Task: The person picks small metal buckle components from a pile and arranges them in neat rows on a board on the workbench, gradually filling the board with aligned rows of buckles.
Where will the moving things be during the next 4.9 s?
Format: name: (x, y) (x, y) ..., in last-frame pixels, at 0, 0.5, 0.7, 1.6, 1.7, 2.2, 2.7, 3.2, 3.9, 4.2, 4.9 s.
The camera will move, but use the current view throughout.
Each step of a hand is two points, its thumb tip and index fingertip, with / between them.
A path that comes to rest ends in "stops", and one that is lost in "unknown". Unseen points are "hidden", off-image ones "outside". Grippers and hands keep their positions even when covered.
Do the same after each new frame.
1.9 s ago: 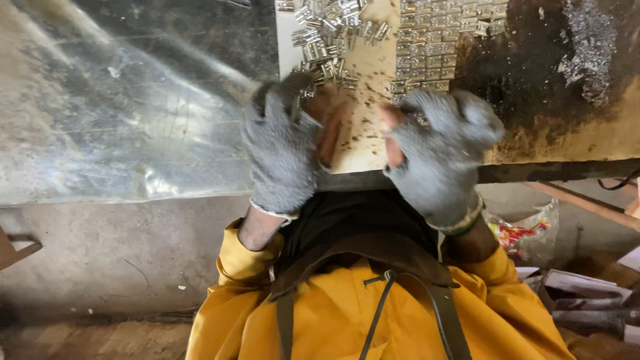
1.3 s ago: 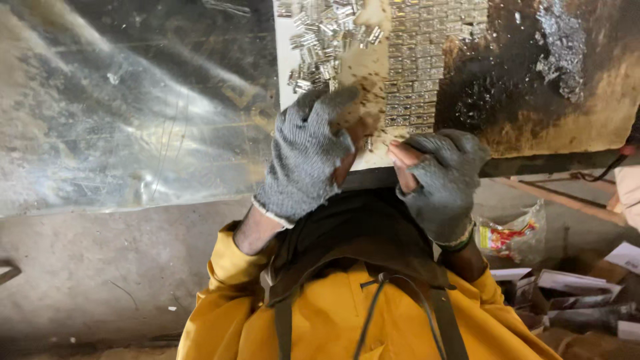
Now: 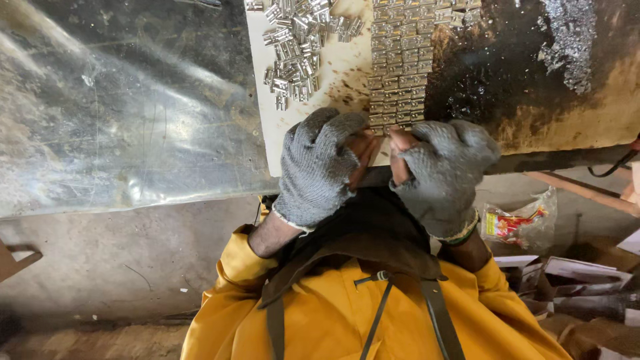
small silver buckle: hidden hidden (319, 95) (319, 95) (319, 95) (319, 95) (319, 95) (319, 95) (319, 95) (339, 112) (385, 151)
small silver buckle: hidden hidden hidden (364, 149) (361, 148) (351, 152) (339, 147) (383, 142) hidden hidden hidden
left hand: (358, 149)/(350, 122) (312, 115)/(282, 79) (321, 144)/(303, 125) (355, 164)/(350, 139) (355, 166)/(354, 147) (338, 163)/(331, 154) (348, 161)/(344, 130) (361, 164)/(359, 148) (323, 153)/(312, 125) (331, 153)/(315, 127) (373, 160)/(365, 140)
right hand: (396, 146)/(393, 135) (346, 118)/(330, 91) (369, 150)/(346, 137) (381, 166)/(381, 156) (376, 164)/(382, 160) (361, 163)/(362, 148) (385, 165)/(385, 158) (392, 155)/(398, 153) (362, 129)/(342, 114) (353, 126)/(336, 111) (389, 168)/(391, 149)

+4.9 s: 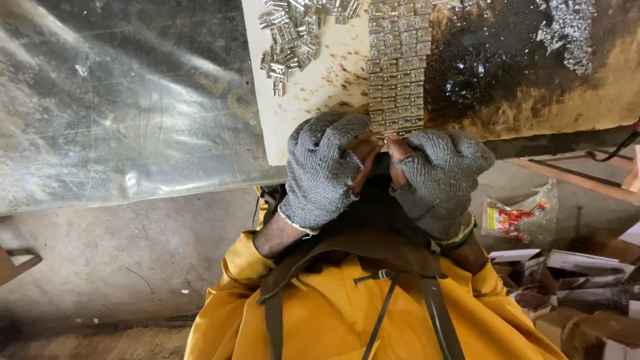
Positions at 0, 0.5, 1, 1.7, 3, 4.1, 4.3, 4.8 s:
small silver buckle: hidden hidden hidden (316, 127) (367, 135) stops
small silver buckle: hidden hidden hidden hidden hidden (333, 111) (343, 107) (357, 135)
left hand: (373, 149)/(364, 128) (365, 149)/(353, 131) (298, 97)/(260, 62) (317, 133)/(296, 108) (360, 144)/(340, 118) (303, 137)/(290, 119) (314, 149)/(302, 159) (343, 150)/(328, 118)
right hand: (390, 156)/(391, 137) (425, 141)/(431, 138) (338, 102)/(317, 80) (365, 114)/(352, 116) (378, 126)/(391, 116) (352, 116)/(356, 108) (363, 117)/(371, 115) (366, 127)/(369, 117)

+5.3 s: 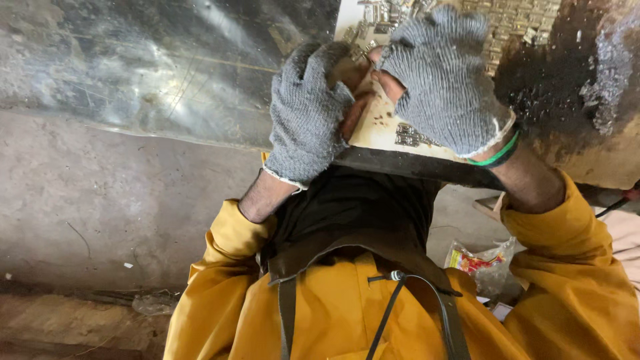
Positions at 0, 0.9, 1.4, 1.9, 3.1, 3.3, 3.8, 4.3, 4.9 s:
small silver buckle: hidden (386, 96) (393, 114) hidden hidden hidden hidden hidden hidden
small silver buckle: hidden hidden hidden hidden (359, 99) (363, 99) (365, 133) (384, 137) hidden
left hand: (364, 103)/(345, 88) (380, 101)/(365, 63) (370, 126)/(351, 98) (370, 145)/(349, 137) (351, 110)/(343, 84) (357, 110)/(341, 87) (365, 142)/(353, 113) (376, 150)/(364, 112) (365, 87)/(349, 57)
right hand: (386, 80)/(388, 68) (401, 105)/(409, 102) (399, 115)/(404, 109) (389, 115)/(408, 109) (382, 81)/(391, 74) (375, 88)/(384, 74) (381, 115)/(396, 106) (393, 129)/(406, 110) (405, 83)/(422, 77)

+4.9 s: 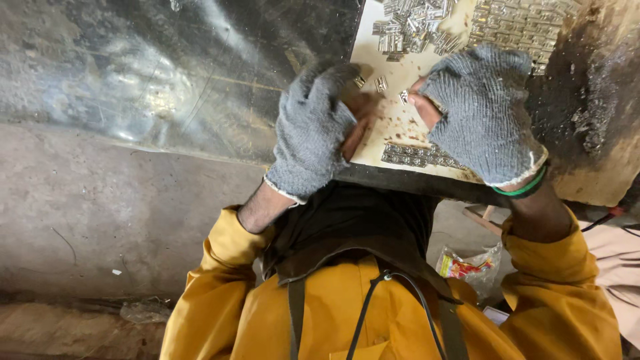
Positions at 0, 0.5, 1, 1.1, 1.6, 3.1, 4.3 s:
small silver buckle: (404, 96) (387, 117) hidden hidden hidden hidden hidden
small silver buckle: (381, 84) (381, 84) (381, 84) (381, 84) (379, 83) (364, 127) hidden
small silver buckle: (360, 81) (361, 131) (360, 147) (367, 152) hidden hidden hidden
left hand: (373, 108)/(359, 80) (351, 124)/(350, 98) (358, 157)/(335, 160) (362, 161)/(339, 163) (373, 118)/(364, 95) (354, 158)/(348, 146) (363, 160)/(345, 135)
right hand: (409, 104)/(425, 98) (389, 125)/(402, 120) (376, 138)/(390, 130) (374, 144)/(389, 136) (404, 86)/(413, 86) (375, 132)/(387, 125) (374, 136)/(387, 128)

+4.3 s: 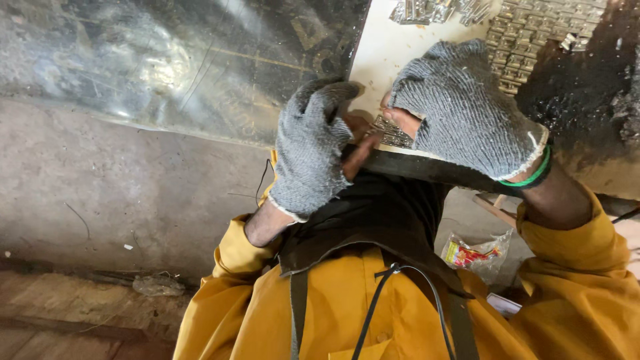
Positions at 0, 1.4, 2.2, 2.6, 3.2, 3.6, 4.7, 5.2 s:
left hand: (374, 141)/(355, 114) (382, 82)/(374, 53) (336, 147)/(355, 112) (359, 144)/(346, 129) (384, 111)/(362, 100) (353, 119)/(349, 105) (398, 77)/(386, 65) (334, 121)/(340, 101)
right hand: (387, 115)/(402, 106) (422, 78)/(433, 68) (376, 111)/(395, 110) (370, 119)/(385, 114) (408, 52)/(416, 47) (372, 93)/(392, 87) (436, 72)/(452, 66) (396, 94)/(414, 84)

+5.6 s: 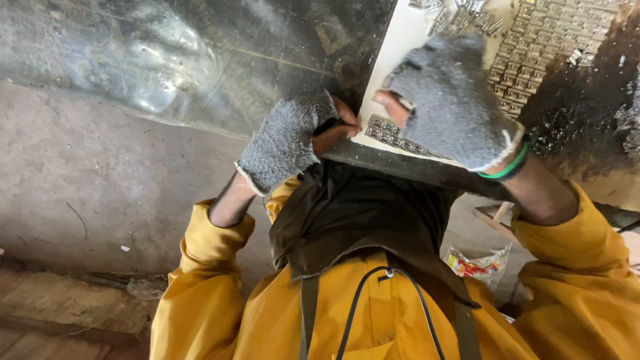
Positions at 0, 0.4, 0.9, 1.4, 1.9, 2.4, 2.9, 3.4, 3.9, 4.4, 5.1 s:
small silver buckle: hidden hidden hidden hidden hidden (423, 109) (429, 135) hidden hidden hidden hidden
left hand: (352, 134)/(353, 123) (359, 132)/(345, 118) (404, 88)/(388, 67) (438, 77)/(432, 36) (410, 87)/(407, 77) (408, 108)/(397, 98) (416, 138)/(397, 125) (396, 92)/(388, 68) (399, 86)/(381, 73) (383, 119)/(379, 112) (389, 111)/(383, 102)
right hand: (379, 102)/(400, 96) (368, 123)/(385, 115) (484, 55)/(490, 55) (461, 82)/(468, 74) (439, 106)/(458, 93) (444, 118)/(456, 116) (450, 143)/(451, 140) (412, 111)/(425, 99) (435, 115)/(437, 110) (423, 122)/(428, 110) (433, 76)/(431, 72)

